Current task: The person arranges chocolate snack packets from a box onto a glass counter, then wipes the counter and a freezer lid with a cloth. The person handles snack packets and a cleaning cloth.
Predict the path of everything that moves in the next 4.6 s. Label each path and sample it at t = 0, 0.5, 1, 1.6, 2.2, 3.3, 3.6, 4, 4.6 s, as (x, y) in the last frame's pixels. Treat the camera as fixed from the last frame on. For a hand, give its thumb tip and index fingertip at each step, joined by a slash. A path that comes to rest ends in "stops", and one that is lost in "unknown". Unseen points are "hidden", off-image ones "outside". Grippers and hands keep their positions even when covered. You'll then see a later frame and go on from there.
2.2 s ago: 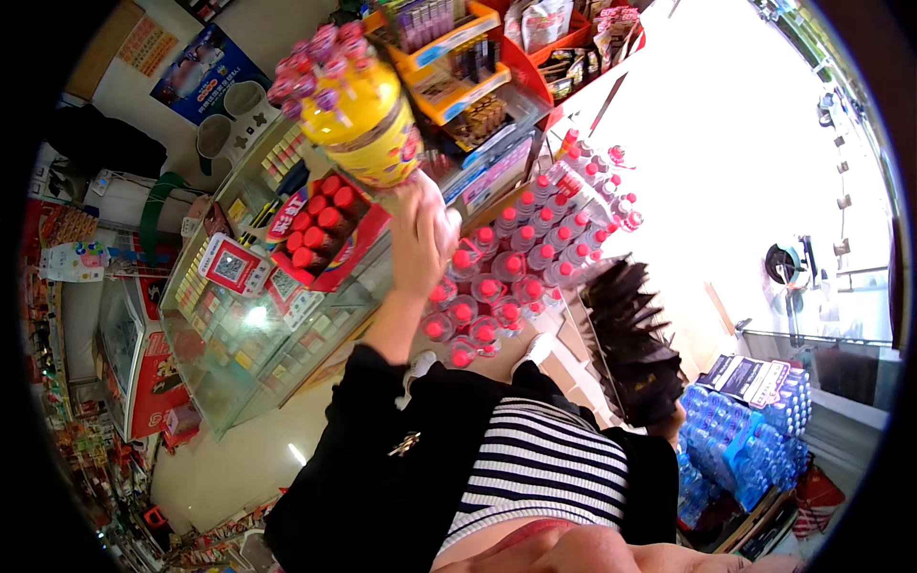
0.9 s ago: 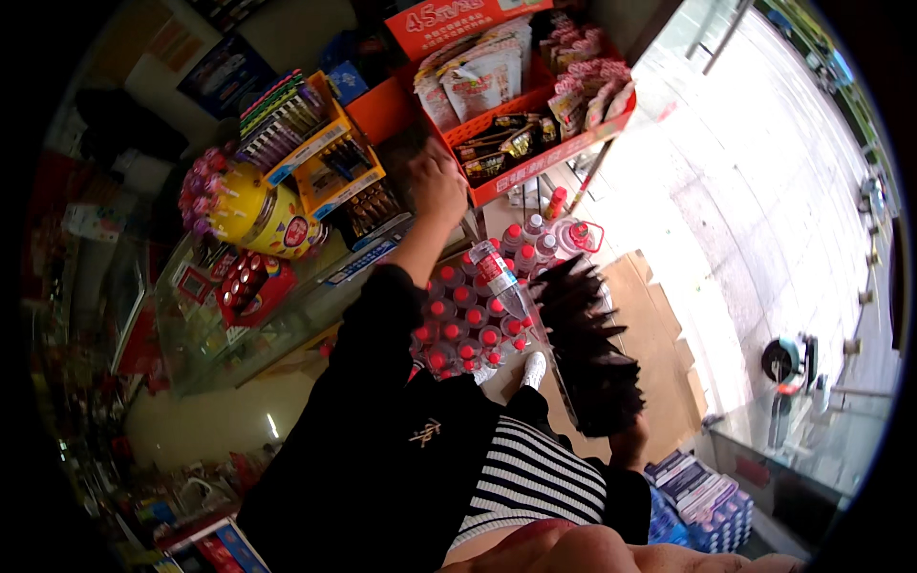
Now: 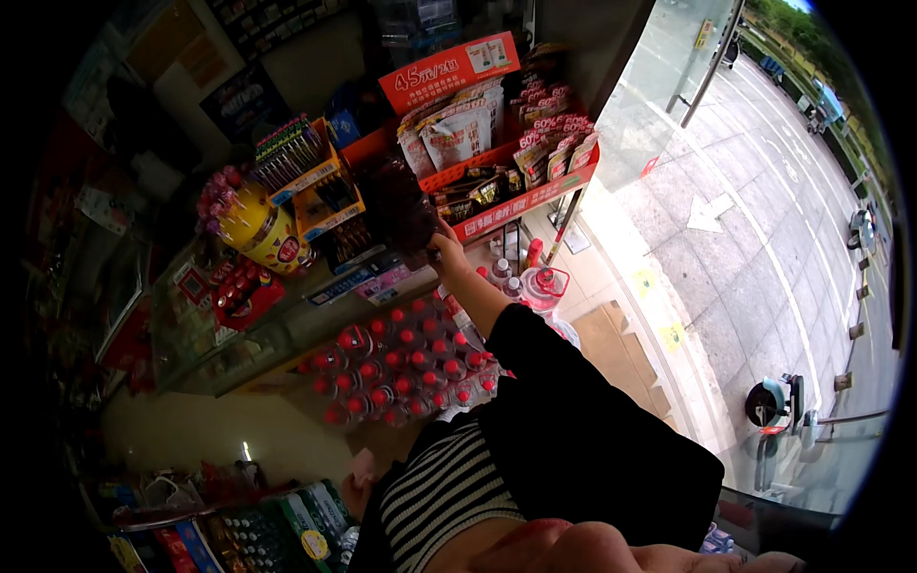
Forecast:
pink cleaning cloth: (361, 466) (370, 400) (480, 362) (394, 392) (294, 501) (205, 379) (135, 403) (142, 356) (138, 305)
left hand: (365, 476)/(356, 474) (352, 410)/(355, 395) (460, 357)/(458, 345) (399, 382)/(392, 371) (308, 476)/(302, 470) (226, 487)/(228, 487) (209, 462)/(211, 461) (191, 418)/(192, 417) (173, 391)/(175, 388)
right hand: (428, 240)/(432, 216) (418, 290)/(429, 264) (424, 353)/(411, 361) (418, 373)/(411, 375) (313, 470)/(320, 470) (225, 378)/(226, 380) (165, 397)/(160, 392) (174, 373)/(168, 362) (165, 311)/(163, 296)

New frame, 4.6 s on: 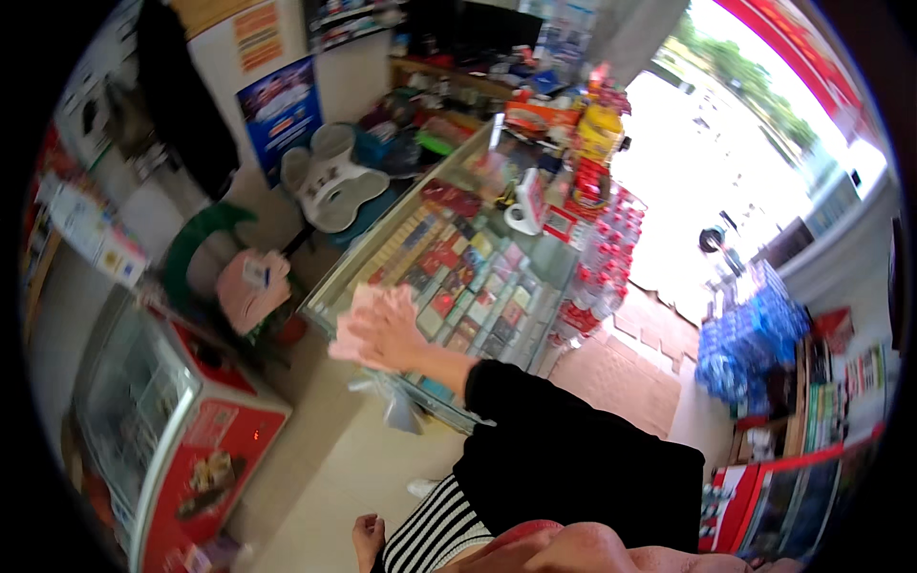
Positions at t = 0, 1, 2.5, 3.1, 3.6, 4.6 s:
pink cleaning cloth: (372, 324) (399, 307) (391, 292) (391, 292) (389, 297) (517, 262)
phone in dark red case: (451, 198) (451, 198) (434, 260) (422, 240) (434, 234) (457, 225)
left hand: (376, 518)/(371, 514) (411, 249)/(415, 210) (410, 275)/(433, 240) (402, 259)/(423, 225) (416, 252)/(434, 220) (436, 241)/(455, 214)
right hand: (364, 351)/(350, 326) (380, 363)/(384, 325) (475, 287)/(444, 270) (504, 311)/(497, 292) (405, 311)/(412, 291) (498, 279)/(522, 265)

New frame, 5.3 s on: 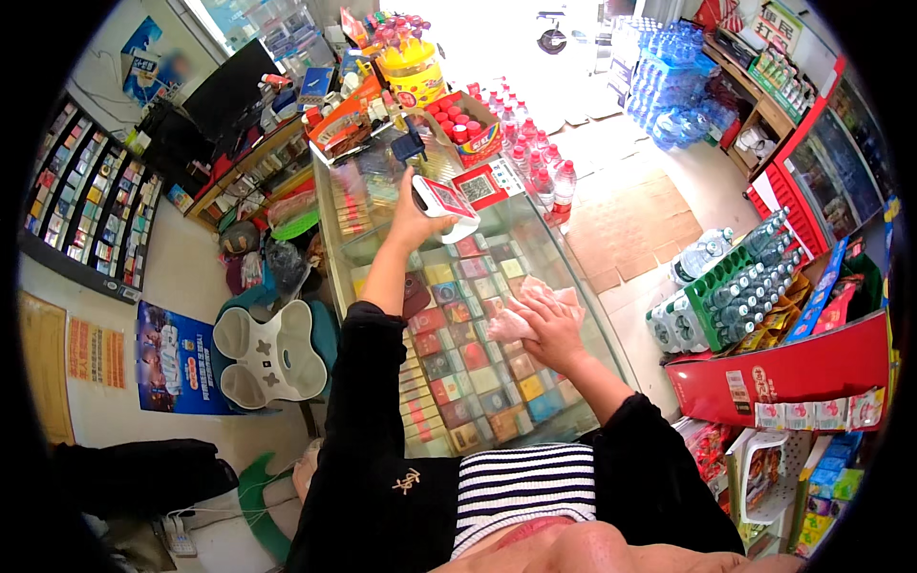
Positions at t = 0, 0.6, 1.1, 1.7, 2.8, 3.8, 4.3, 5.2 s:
pink cleaning cloth: (533, 311) (493, 335) (530, 370) (476, 498) (496, 483) (519, 443) (538, 510) (404, 523)
white QR code payment speaker: (446, 208) (469, 316) (476, 368) (452, 426) (432, 416) (495, 392) (421, 371) (475, 321)
left hand: (459, 222)/(415, 168) (521, 349)/(495, 271) (520, 382)/(452, 311) (544, 412)/(479, 354) (398, 386)/(353, 345) (483, 395)/(440, 348) (383, 376)/(386, 342) (401, 366)/(401, 330)
right hand: (518, 332)/(521, 298) (500, 306)/(484, 272) (563, 292)/(519, 281) (505, 354)/(495, 316) (512, 368)/(483, 331) (515, 334)/(497, 351) (500, 374)/(490, 332) (438, 397)/(396, 373)

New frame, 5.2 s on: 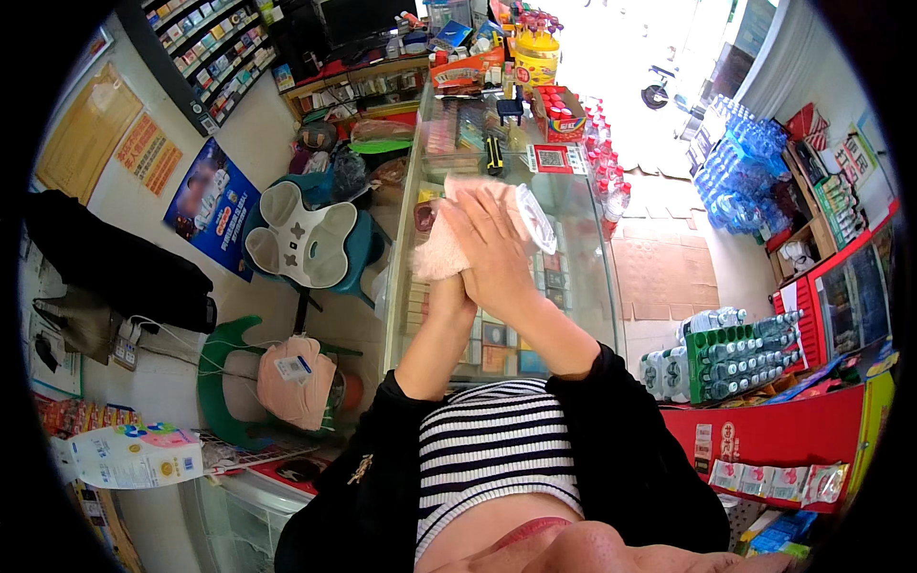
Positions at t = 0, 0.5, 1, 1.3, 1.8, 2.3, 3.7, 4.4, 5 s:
pink cleaning cloth: (458, 229) (542, 262) (545, 203) (522, 161) (567, 171) (573, 293) (580, 318) (465, 364) (359, 387)
white QR code payment speaker: (519, 222) (403, 223) (398, 248) (410, 256) (467, 200) (536, 156) (515, 154) stops
left hand: (445, 236)/(454, 216) (369, 235)/(371, 225) (371, 258)/(366, 251) (381, 262)/(375, 257) (453, 204)/(439, 193) (516, 162)/(534, 150) (372, 358)/(340, 327) (384, 458)/(346, 442) (343, 444)/(330, 417)
right hand: (474, 253)/(457, 208) (554, 268)/(545, 239) (530, 206)/(531, 194) (502, 168)/(505, 154) (555, 181)/(555, 168) (563, 316)/(555, 296) (560, 347)/(567, 314) (475, 395)/(455, 375) (368, 401)/(358, 381)

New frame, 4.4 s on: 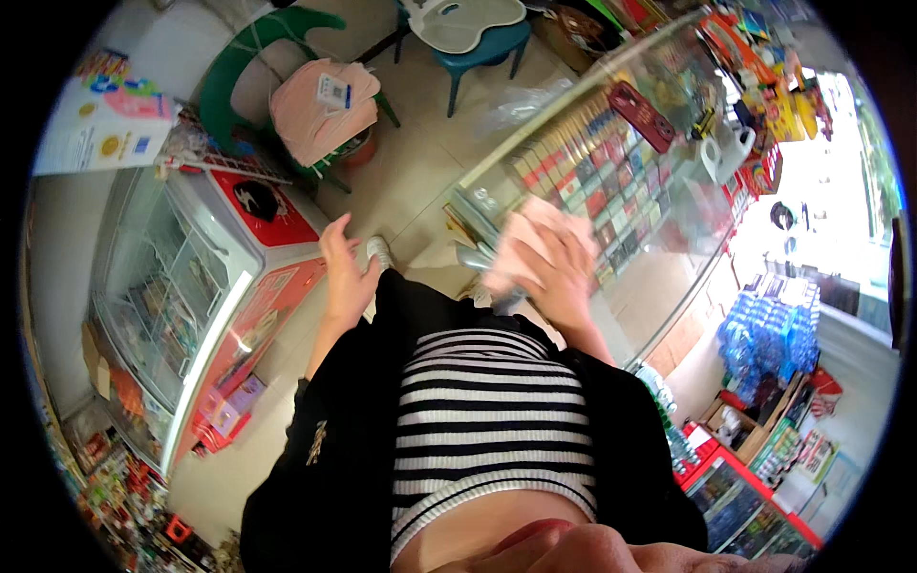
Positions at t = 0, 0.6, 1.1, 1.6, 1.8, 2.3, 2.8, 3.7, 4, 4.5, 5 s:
pink cleaning cloth: (539, 246) (421, 173) (175, 228) (241, 257) (189, 238) (200, 249) (194, 362) (135, 336) (114, 291) (171, 180) (150, 327)
left hand: (374, 260)/(350, 216) (353, 222)/(355, 177) (204, 217)/(186, 212) (268, 287)/(253, 261) (215, 240)/(192, 223) (227, 248)/(209, 231) (209, 355)/(191, 351) (142, 324)/(125, 323) (114, 264)/(105, 276) (191, 200)/(175, 169) (167, 338)/(153, 318)
right hand: (518, 279)/(521, 247) (419, 197)/(424, 167) (304, 227)/(298, 210) (326, 226)/(326, 209) (334, 224)/(336, 207) (353, 268)/(351, 249) (376, 327)/(379, 312) (247, 328)/(254, 313) (266, 340)/(278, 328) (269, 335)/(278, 320) (253, 324)/(265, 309)

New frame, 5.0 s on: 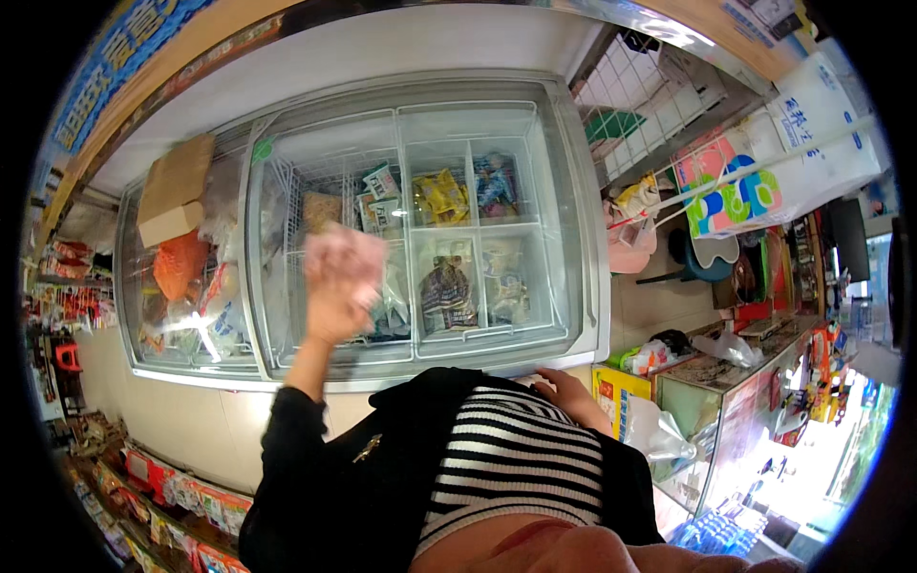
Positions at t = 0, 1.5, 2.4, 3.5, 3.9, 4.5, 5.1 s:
pink cleaning cloth: (345, 264) (510, 314) (460, 90) (580, 353) (429, 359) (231, 347) (258, 333)
left hand: (363, 299)/(365, 261) (501, 357)/(520, 337) (505, 80)/(474, 67) (561, 378)/(579, 365) (410, 399)/(418, 393) (259, 341)/(244, 331) (290, 351)/(274, 331)
right hand: (536, 384)/(539, 374) (535, 388)/(538, 372) (542, 419)/(542, 414) (551, 418)/(552, 406) (514, 411)/(518, 394) (488, 430)/(488, 414) (450, 478)/(452, 467)

